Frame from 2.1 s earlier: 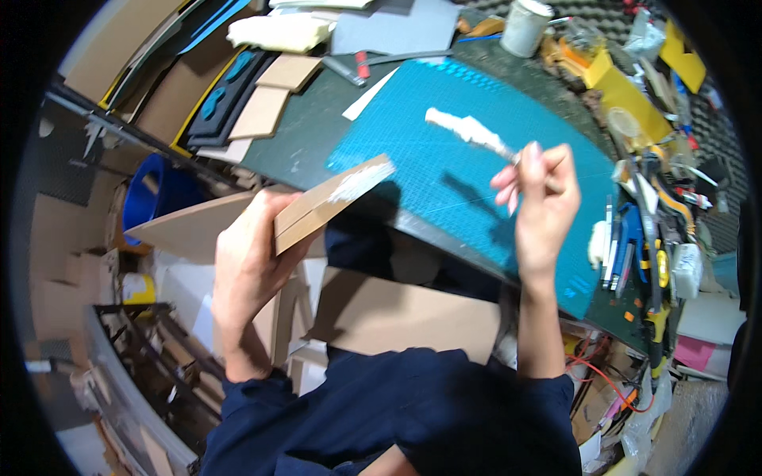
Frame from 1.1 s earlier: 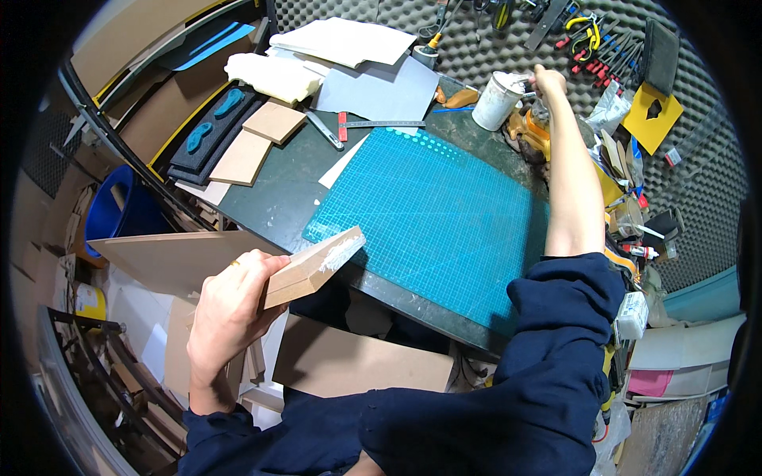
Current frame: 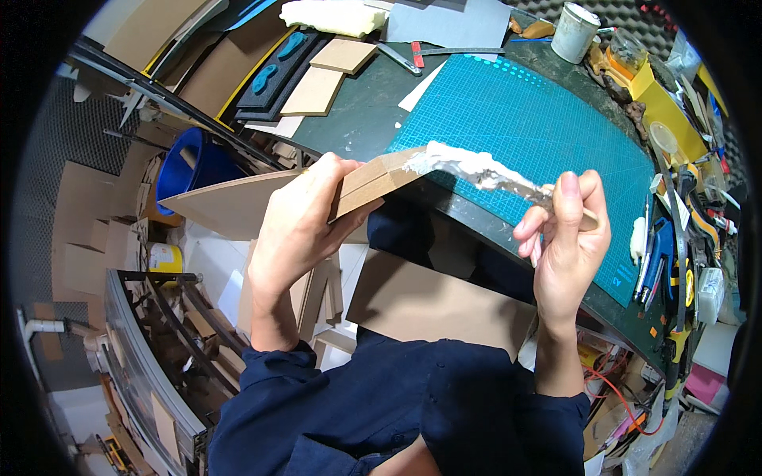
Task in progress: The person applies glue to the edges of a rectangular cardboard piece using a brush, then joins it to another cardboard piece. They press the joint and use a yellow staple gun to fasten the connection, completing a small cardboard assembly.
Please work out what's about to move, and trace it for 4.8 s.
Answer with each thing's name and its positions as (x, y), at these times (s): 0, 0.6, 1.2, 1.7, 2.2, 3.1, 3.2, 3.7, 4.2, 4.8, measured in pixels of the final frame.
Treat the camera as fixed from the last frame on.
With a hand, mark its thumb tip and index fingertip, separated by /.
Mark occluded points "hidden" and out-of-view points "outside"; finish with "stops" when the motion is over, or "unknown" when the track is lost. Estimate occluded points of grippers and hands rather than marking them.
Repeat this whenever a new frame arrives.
glue brush: (506, 181) (506, 183) (518, 181) (480, 199) (478, 209) (487, 183) (496, 179) (496, 189) (491, 171) (484, 188)
left hand: (372, 206)/(363, 168) (374, 205)/(361, 170) (369, 207)/(358, 170) (361, 216)/(348, 181) (357, 217)/(344, 181) (367, 197)/(349, 162) (365, 199)/(346, 163) (361, 200)/(343, 166) stops
right hand: (570, 172)/(561, 205) (580, 183)/(559, 208) (583, 197)/(562, 215) (520, 209)/(522, 223) (531, 202)/(531, 218) (519, 189)/(520, 207) (517, 183)/(519, 201) (521, 188)/(524, 206) (512, 179)/(516, 197) (519, 185)/(522, 205)

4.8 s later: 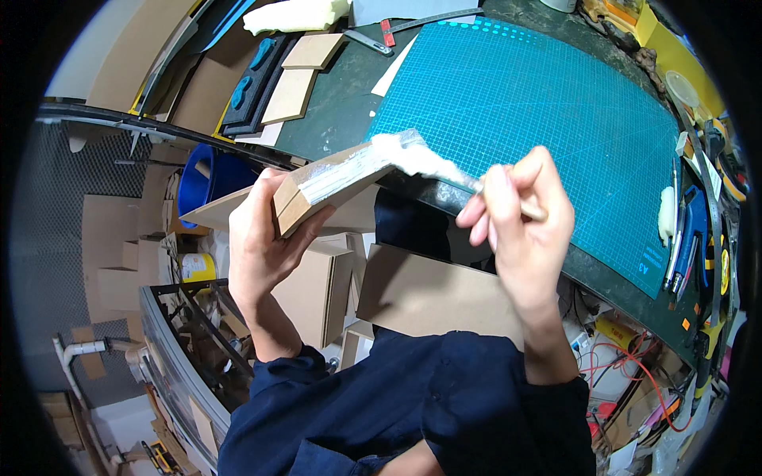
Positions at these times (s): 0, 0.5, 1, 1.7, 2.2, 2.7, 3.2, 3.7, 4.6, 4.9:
glue brush: (455, 176) (455, 179) (454, 169) (443, 177) (477, 156) (473, 163) (479, 152) (411, 229) (414, 215) (419, 203)
short rectangular brown board: (339, 188) (344, 188) (338, 190) (345, 187) (346, 186) (345, 185) (345, 184) (357, 176) (332, 199) (333, 197)
short rectangular brown board: (330, 170) (332, 169) (327, 169) (333, 172) (334, 168) (334, 167) (334, 166) (345, 161) (315, 181) (319, 178)
right hand: (497, 166)/(507, 191) (500, 187)/(509, 204) (537, 173)/(523, 205) (499, 174)/(507, 199) (505, 159)/(511, 186) (505, 159)/(513, 187) (511, 154)/(516, 179) (494, 214)/(503, 245) (470, 214)/(496, 231) (497, 201)/(499, 221)

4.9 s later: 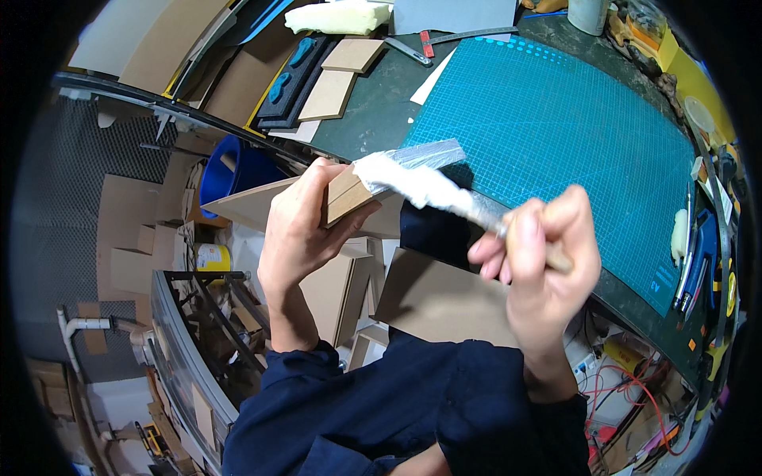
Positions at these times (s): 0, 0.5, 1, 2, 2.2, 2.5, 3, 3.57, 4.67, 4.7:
glue brush: (462, 203) (483, 211) (474, 204) (412, 11) outside hidden hidden hidden hidden hidden
short rectangular brown board: (371, 195) (383, 188) (380, 192) (392, 186) (395, 184) (401, 183) (399, 185) (397, 186) (339, 161) (349, 162)
short rectangular brown board: (360, 175) (375, 169) (371, 170) (386, 171) (388, 168) (396, 168) (393, 168) (390, 170) (319, 168) (329, 169)
left hand: (374, 209)/(355, 170) (375, 209)/(355, 172) (374, 211)/(355, 174) (372, 210)/(360, 170) (373, 207)/(359, 171) (376, 207)/(361, 175) (374, 207)/(362, 169) (374, 208)/(363, 171) (307, 128)/(329, 113) (309, 129)/(331, 113)
right hand: (532, 206)/(532, 226) (528, 230)/(542, 248) (543, 208)/(541, 232) (473, 72)/(417, 38) (596, 58)/(565, 10) unknown

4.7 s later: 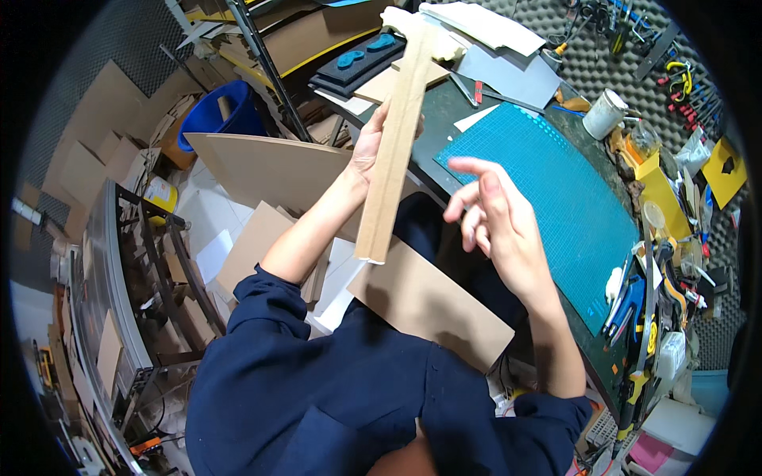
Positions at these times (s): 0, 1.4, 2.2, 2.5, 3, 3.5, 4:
short rectangular brown board: (404, 143) (488, 246) (504, 256) (505, 249) (383, 167) (382, 165) (372, 98)
short rectangular brown board: (389, 139) (410, 105) (462, 132) stops
long rectangular brown board: (431, 302) (431, 302) (431, 302) (431, 302) (431, 302) (427, 313) (430, 338)
left hand: (387, 103)/(413, 102) (410, 63)/(402, 74) (442, 97)/(447, 109) (465, 181)/(469, 176) (335, 122)/(345, 116) (340, 129)/(349, 114) (299, 66)/(309, 55)
right hand: (484, 171)/(452, 174) (516, 276)/(511, 252) (531, 303)/(525, 278) (530, 301)/(523, 274) (506, 338)/(518, 321) (474, 361)/(501, 341) (483, 378)/(489, 371)

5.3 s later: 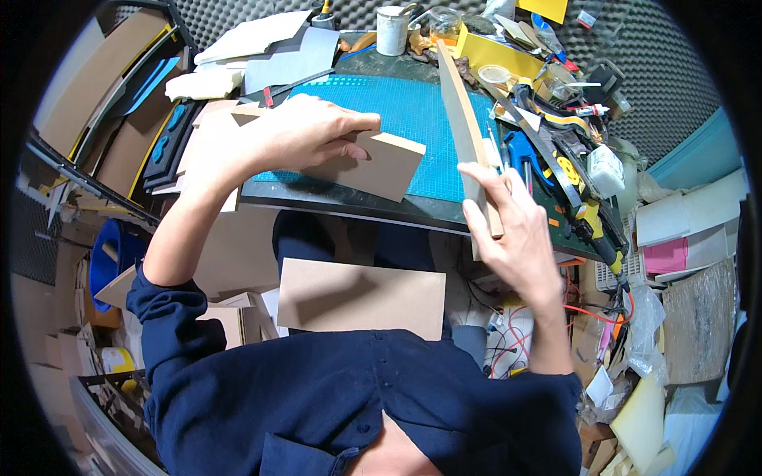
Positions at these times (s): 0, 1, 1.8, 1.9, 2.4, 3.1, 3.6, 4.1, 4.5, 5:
short rectangular brown board: (339, 157) (341, 163) (334, 156) (310, 140) (312, 137) (295, 145) (288, 140) stops
long rectangular brown board: (467, 143) (424, 139) (421, 131) (425, 123) (427, 140) (417, 150) (403, 150) stops
left hand: (360, 155)/(361, 132) (355, 167)/(356, 141) (390, 188)/(388, 146) (405, 194)/(411, 156) (401, 184)/(406, 173) (389, 176)/(398, 169) (384, 172)/(389, 160) stops
right hand: (476, 203)/(477, 171) (402, 202)/(434, 149) (389, 195)/(421, 143) (390, 195)/(420, 142) (396, 205)/(435, 129) (388, 225)/(400, 217) (383, 222)/(395, 217) stops

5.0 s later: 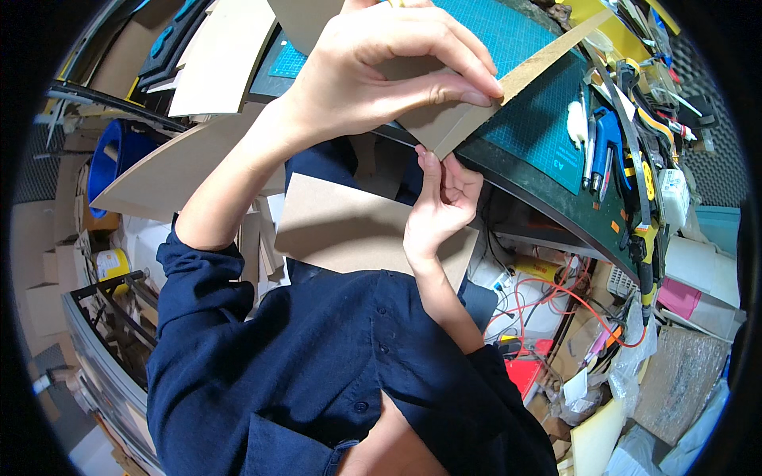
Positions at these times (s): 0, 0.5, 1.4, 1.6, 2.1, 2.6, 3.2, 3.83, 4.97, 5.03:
left hand: (474, 105)/(491, 89) (470, 105)/(491, 89) (475, 102)/(493, 90) (471, 105)/(492, 92) (462, 104)/(487, 90) (475, 103)/(499, 88) (474, 105)/(492, 87) (476, 102)/(494, 84) (474, 106)/(503, 47) (473, 105)/(500, 61)

